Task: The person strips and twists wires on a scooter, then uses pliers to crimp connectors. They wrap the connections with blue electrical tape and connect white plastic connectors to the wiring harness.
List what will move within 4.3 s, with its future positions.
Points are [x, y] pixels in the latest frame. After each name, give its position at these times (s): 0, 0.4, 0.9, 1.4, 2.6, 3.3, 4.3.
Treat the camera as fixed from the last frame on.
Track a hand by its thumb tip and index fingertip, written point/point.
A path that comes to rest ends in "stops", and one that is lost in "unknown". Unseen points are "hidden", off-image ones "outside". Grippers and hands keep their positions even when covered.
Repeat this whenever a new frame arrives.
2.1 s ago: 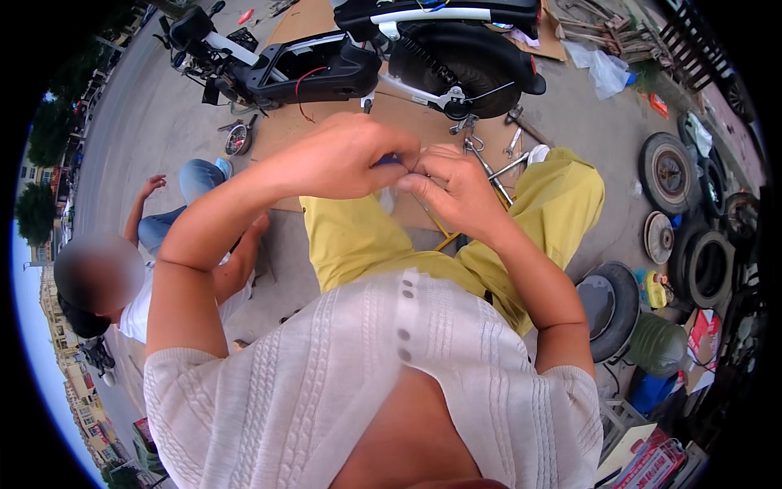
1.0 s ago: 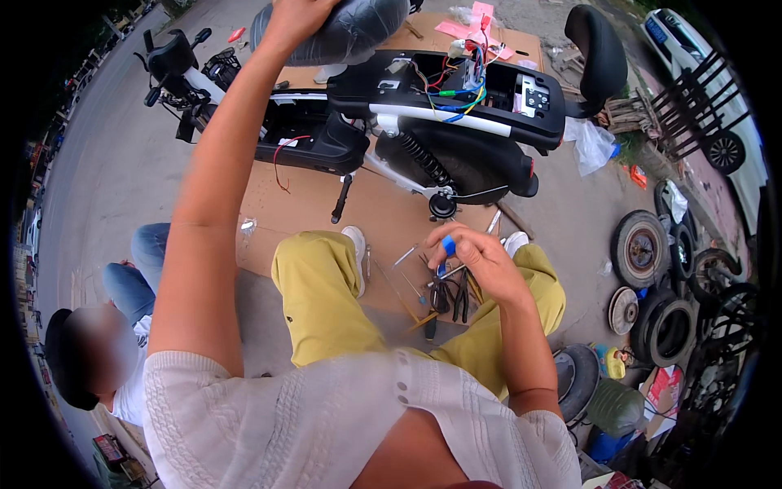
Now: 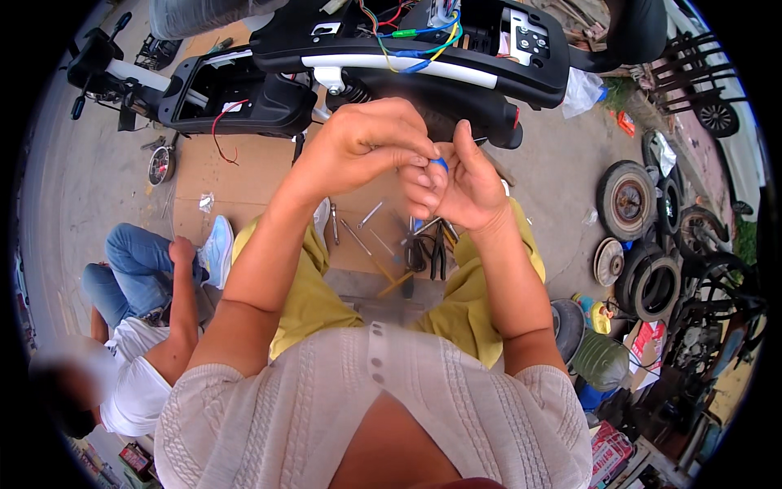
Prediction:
strip of blue tape: [439, 165] [437, 167] [413, 156] [429, 150] [393, 24] [396, 24] [409, 50]
blue wire with green connector sleeve: [406, 33] [406, 33] [406, 33] [406, 33] [401, 22] stops
left hand: [415, 158]/[429, 150] [420, 154]/[426, 145] [407, 151]/[404, 149] [381, 97]/[391, 97] [392, 29]/[396, 22] [391, 24]/[390, 19] [376, 16]/[386, 24]
right hand: [468, 113]/[443, 182] [455, 121]/[435, 177] [442, 156]/[416, 144] [433, 157]/[429, 158] [397, 29]/[399, 39] [397, 29]/[400, 37] [402, 20]/[398, 37]

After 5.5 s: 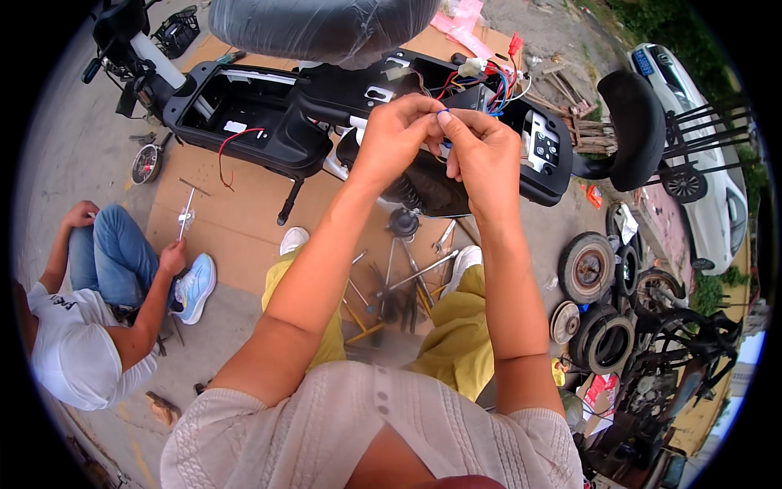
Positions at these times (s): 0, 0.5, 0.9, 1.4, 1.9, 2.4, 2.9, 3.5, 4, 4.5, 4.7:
strip of blue tape: [445, 112] [454, 124] [443, 109] [439, 107] [439, 123] [444, 119] [449, 115] [441, 115] [440, 142] [457, 124] [446, 104]
left hand: [440, 117]/[444, 113] [444, 111]/[445, 113] [442, 109]/[437, 106] [435, 110]/[422, 106] [435, 110]/[432, 102] [439, 117]/[444, 118] [450, 117]/[448, 117] [446, 122]/[439, 118] [442, 123]/[445, 116] stops
right hand: [445, 117]/[438, 123] [483, 104]/[457, 115] [476, 118]/[460, 119] [446, 126]/[447, 96] [444, 131]/[442, 134] [444, 119]/[436, 126] [486, 116]/[475, 108] [449, 127]/[438, 133] [445, 150]/[438, 156] [470, 112]/[467, 130] [501, 108]/[466, 111]

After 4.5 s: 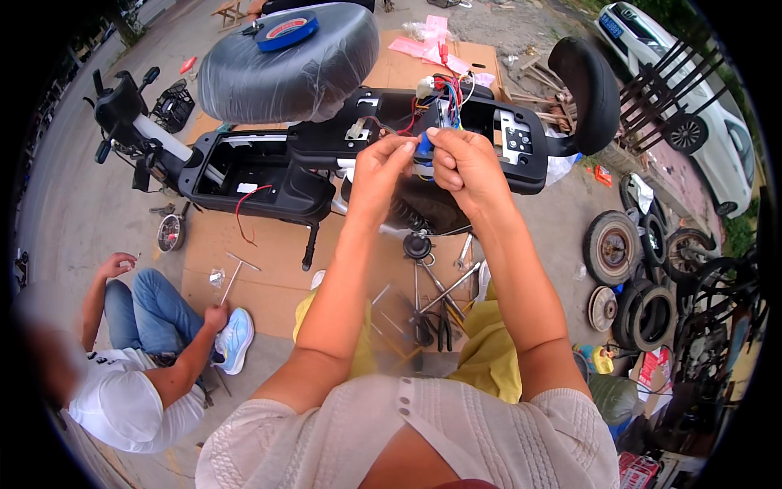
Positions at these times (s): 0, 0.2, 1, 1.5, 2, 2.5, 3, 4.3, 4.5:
strip of blue tape: [424, 144] [412, 130] [412, 145] [424, 155] [430, 156] [419, 138] [421, 150] stops
blue wire with green connector sleeve: [428, 139] [424, 146] [420, 147] [416, 147] [430, 156] [427, 147] [426, 147] [422, 150] [421, 151]
left hand: [415, 147]/[419, 144] [414, 145]/[416, 145] [408, 150]/[410, 146] [408, 148]/[398, 134] [425, 158]/[429, 151] [417, 147]/[410, 139] [415, 152]/[414, 141] [422, 158]/[421, 155] [418, 160]/[414, 156]
right hand: [431, 131]/[433, 147] [458, 118]/[431, 130] [417, 152]/[407, 142] [431, 163]/[427, 169] [431, 137]/[427, 151] [436, 154]/[432, 133] [428, 151]/[423, 158] [432, 141]/[440, 142] [428, 142]/[432, 142]

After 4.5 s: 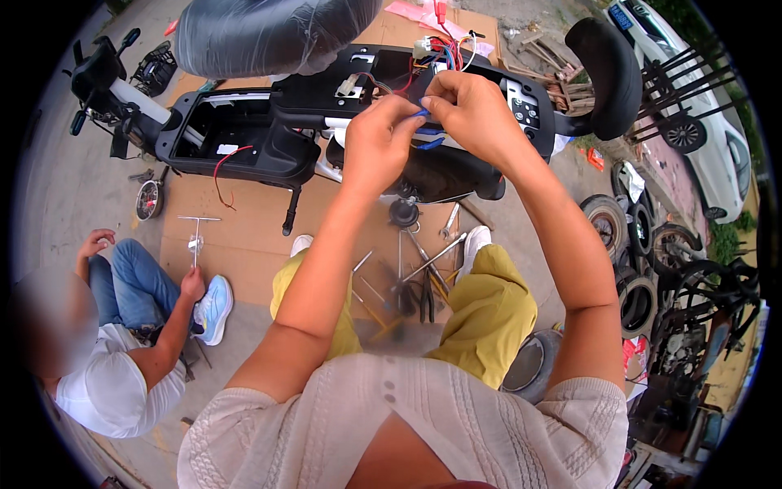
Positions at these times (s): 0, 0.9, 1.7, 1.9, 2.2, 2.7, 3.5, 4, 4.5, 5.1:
strip of blue tape: [423, 112] [427, 119] [421, 106] [425, 118] [417, 114] [421, 120] [414, 108] [416, 106] [438, 111] [444, 129]
blue wire with green connector sleeve: [423, 112] [427, 119] [421, 106] [426, 118] [417, 114] [421, 120] [415, 108] [421, 105] [444, 112] [457, 128]
beige plastic connector: [348, 84] [348, 84] [348, 84] [348, 84] [348, 84] [348, 84] [348, 84] [348, 84] [353, 82] [397, 109]
left hand: [419, 122]/[415, 117] [415, 116]/[415, 113] [414, 111]/[414, 108] [415, 122]/[415, 118] [412, 117]/[411, 115] [415, 121]/[414, 119] [406, 113]/[407, 106] [330, 87]/[330, 83] [358, 93]/[340, 76] [387, 108]/[399, 104]
right hand: [432, 103]/[435, 104] [436, 121]/[441, 116] [429, 109]/[434, 103] [430, 114]/[435, 118] [422, 107]/[427, 116] [434, 125]/[437, 114] [424, 104]/[436, 110] [485, 128]/[487, 113] [461, 130]/[462, 113] [463, 145]/[468, 123]

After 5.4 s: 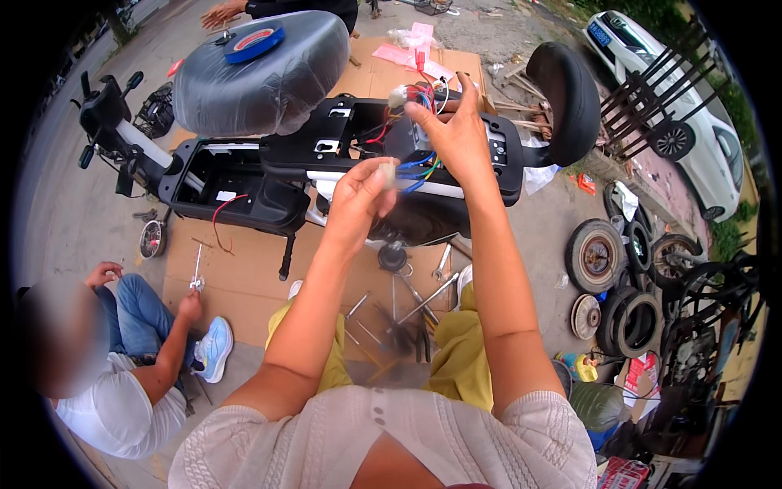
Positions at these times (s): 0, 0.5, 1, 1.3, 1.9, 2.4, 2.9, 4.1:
beige plastic connector: [386, 175] [351, 174] [353, 181] [361, 182] [362, 182] [318, 159] [393, 161] [397, 140]
white multi-pin plastic connector: hidden hidden [429, 207] [441, 155] [472, 126] [502, 136] [455, 86] [439, 94]
controller with multicolored wiring harness: [418, 104] [416, 134] [404, 163] [411, 163] [418, 155] [420, 142] [418, 130] [416, 127]
left hand: [381, 168]/[397, 162] [367, 165]/[380, 161] [381, 168]/[383, 161] [389, 172]/[390, 154] [388, 172]/[388, 154] [310, 156]/[334, 132] [407, 174]/[402, 156] [430, 155]/[426, 147]
right hand: [424, 107]/[462, 80] [436, 149]/[455, 109] [431, 192]/[436, 184] [432, 175]/[443, 158] [454, 158]/[447, 146] [486, 147]/[477, 137] [451, 106]/[445, 102] [436, 112]/[442, 97]

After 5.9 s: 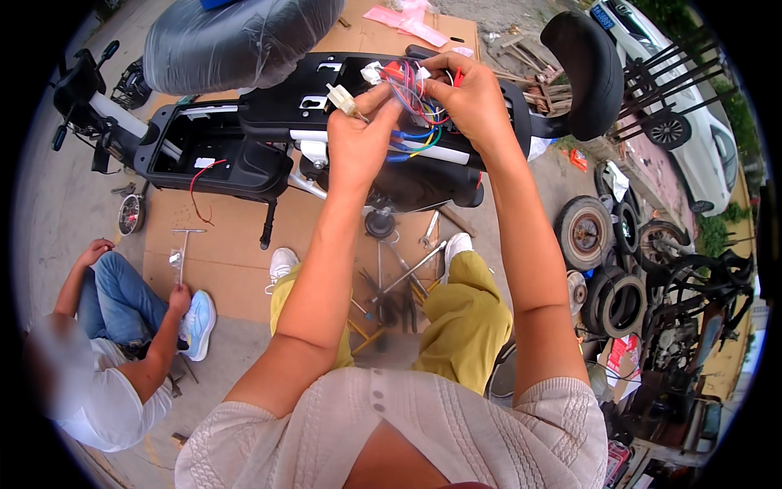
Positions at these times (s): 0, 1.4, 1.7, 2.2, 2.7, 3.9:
beige plastic connector: [341, 99] [379, 131] [353, 108] [308, 89] [399, 107] [394, 132]
white multi-pin plastic connector: hidden hidden [493, 86] [499, 105] [479, 109] [421, 149]
controller with multicolored wiring harness: [407, 88] [414, 83] [426, 88] stops
left hand: [399, 101]/[396, 86] [408, 127]/[408, 121] [394, 101]/[393, 95] [339, 93]/[329, 73] [388, 117]/[392, 96] [385, 137]/[405, 123]
right hand: [423, 83]/[425, 71] [414, 115]/[419, 90] [480, 103]/[472, 88] [492, 110]/[486, 89] [474, 117]/[472, 101] [425, 161]/[421, 135]

